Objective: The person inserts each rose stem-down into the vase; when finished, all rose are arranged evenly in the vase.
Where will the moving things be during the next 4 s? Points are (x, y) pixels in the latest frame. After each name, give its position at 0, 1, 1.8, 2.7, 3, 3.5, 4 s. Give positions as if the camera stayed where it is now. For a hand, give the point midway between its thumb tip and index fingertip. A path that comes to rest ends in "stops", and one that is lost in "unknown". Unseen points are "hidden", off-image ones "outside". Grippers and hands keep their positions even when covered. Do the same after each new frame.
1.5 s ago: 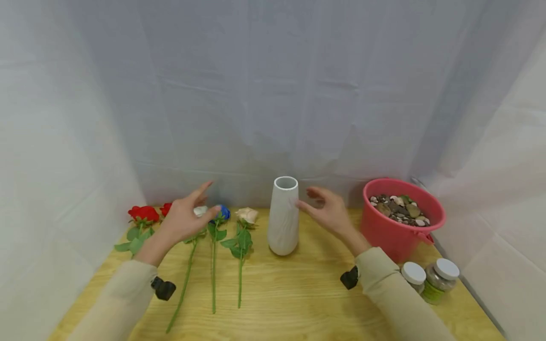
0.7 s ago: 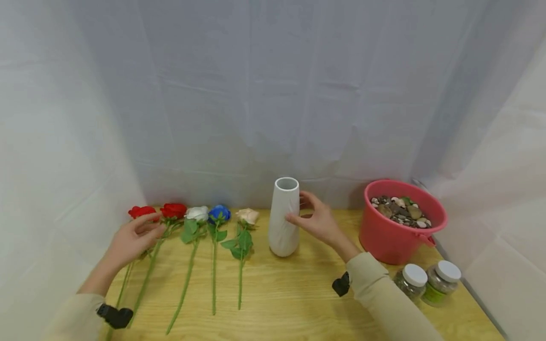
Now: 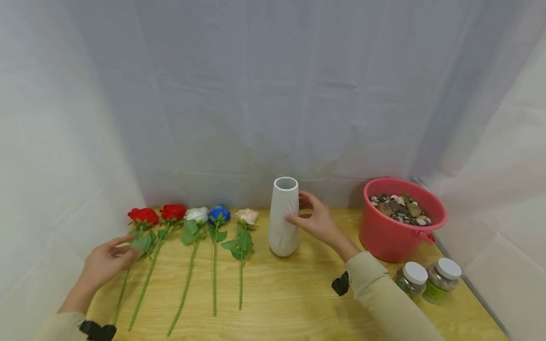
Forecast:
red rose: (138, 239) (136, 242) (128, 233) (139, 206) (138, 200) (135, 193) (150, 175)
left hand: (134, 241) (128, 257) (130, 250) (150, 224) (158, 216) (162, 205) (177, 185)

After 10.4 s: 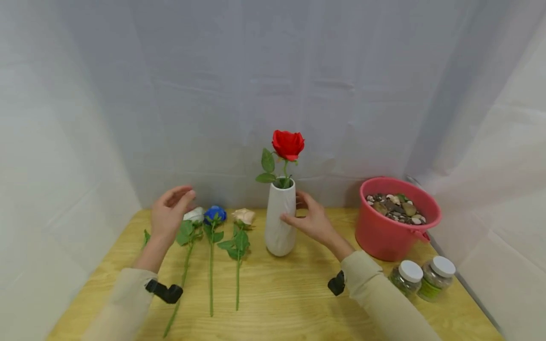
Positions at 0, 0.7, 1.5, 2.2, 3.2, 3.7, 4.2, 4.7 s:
red rose: (147, 240) (147, 240) (147, 240) (157, 240) (155, 219) (161, 191) (166, 174) (164, 160)
left hand: (191, 190) (151, 227) (141, 250) (145, 253) (157, 236) (173, 207) (184, 190) (195, 175)

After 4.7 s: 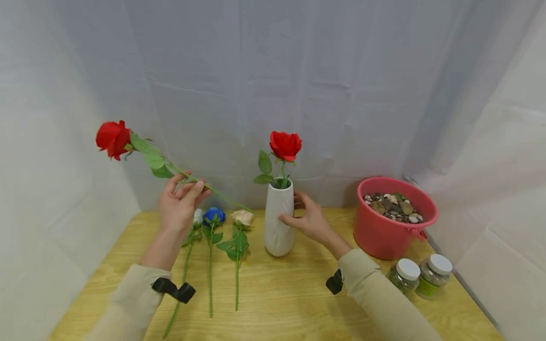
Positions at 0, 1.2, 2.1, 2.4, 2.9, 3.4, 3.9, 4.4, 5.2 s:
red rose: (162, 162) (188, 140) (238, 143) (245, 146) (246, 147) (249, 144) (268, 157) stops
left hand: (194, 177) (223, 155) (254, 167) (257, 171) (255, 173) (256, 165) (260, 176) (257, 171) (258, 169)

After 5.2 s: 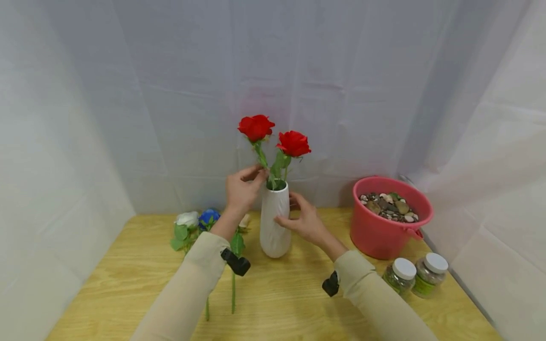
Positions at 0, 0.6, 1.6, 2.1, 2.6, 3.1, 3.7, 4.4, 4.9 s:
red rose: (265, 160) (270, 171) stops
white rose: (183, 242) (183, 242) (183, 242) (183, 242) (183, 242) (183, 242) (179, 251) (174, 245) (163, 232)
left hand: (259, 170) (263, 182) (259, 179) (218, 191) (187, 218) (177, 242) (178, 255) (174, 253) (170, 236)

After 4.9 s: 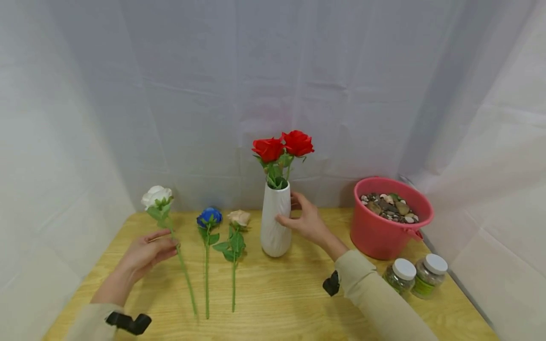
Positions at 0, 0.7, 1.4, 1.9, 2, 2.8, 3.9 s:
white rose: (171, 230) (156, 200) (165, 164) (179, 153) (179, 152) (199, 142) (221, 133)
left hand: (171, 234) (167, 204) (187, 171) (199, 160) (200, 159) (220, 156) (241, 156)

